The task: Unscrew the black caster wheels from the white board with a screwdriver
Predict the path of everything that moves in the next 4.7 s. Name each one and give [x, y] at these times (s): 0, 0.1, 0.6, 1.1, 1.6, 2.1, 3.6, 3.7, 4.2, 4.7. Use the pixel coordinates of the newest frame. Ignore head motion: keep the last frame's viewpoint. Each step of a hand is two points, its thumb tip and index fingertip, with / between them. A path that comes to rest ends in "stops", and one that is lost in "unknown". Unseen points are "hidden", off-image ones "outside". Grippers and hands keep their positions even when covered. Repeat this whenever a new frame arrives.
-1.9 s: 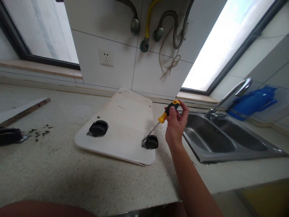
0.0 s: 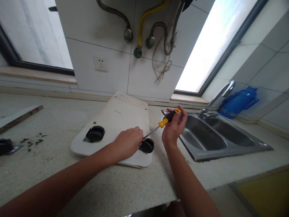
yellow and black screwdriver: [164, 122] [166, 121] [168, 124] [167, 126] [167, 122] [169, 126] [154, 131] [154, 130] [154, 131] [157, 132]
white board: [120, 128] [120, 128] [120, 128] [120, 128] [125, 125] [122, 128] [115, 131] stops
black caster wheel: [147, 145] [147, 145] [147, 145] [147, 145] [147, 145] [141, 155] [124, 157] stops
left hand: [139, 138]/[139, 140] [139, 136]/[139, 137] [78, 105]/[80, 107] unknown
right hand: [179, 111]/[177, 106] [181, 111]/[179, 106] [181, 112]/[177, 111] [178, 115]/[173, 115] [179, 107]/[175, 106] [176, 111]/[172, 110] [167, 119]/[165, 115] [167, 119]/[165, 115] [166, 118]/[164, 116] [166, 120]/[166, 109]

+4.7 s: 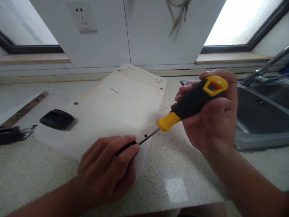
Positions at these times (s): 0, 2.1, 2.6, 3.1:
yellow and black screwdriver: [176, 116] [193, 128] [193, 123] [188, 121]

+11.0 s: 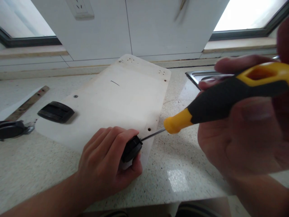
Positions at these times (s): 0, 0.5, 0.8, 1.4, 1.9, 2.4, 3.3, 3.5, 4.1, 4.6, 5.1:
yellow and black screwdriver: [203, 108] [207, 103] [203, 101] [196, 101] [198, 101] [197, 101] [198, 101] [199, 102] [190, 106] [202, 100] [207, 101]
white board: [114, 107] [122, 109] [122, 109] [122, 109] [122, 109] [122, 109] [122, 109] [122, 109] [126, 112] [177, 152] [179, 132]
black caster wheel: [131, 149] [130, 150] [132, 157] hidden outside [5, 114] [3, 111] [3, 110] outside stops
left hand: [133, 150]/[138, 135] [131, 144]/[139, 131] [132, 142]/[136, 127] [36, 127]/[52, 101] outside [22, 110]/[18, 101] unknown

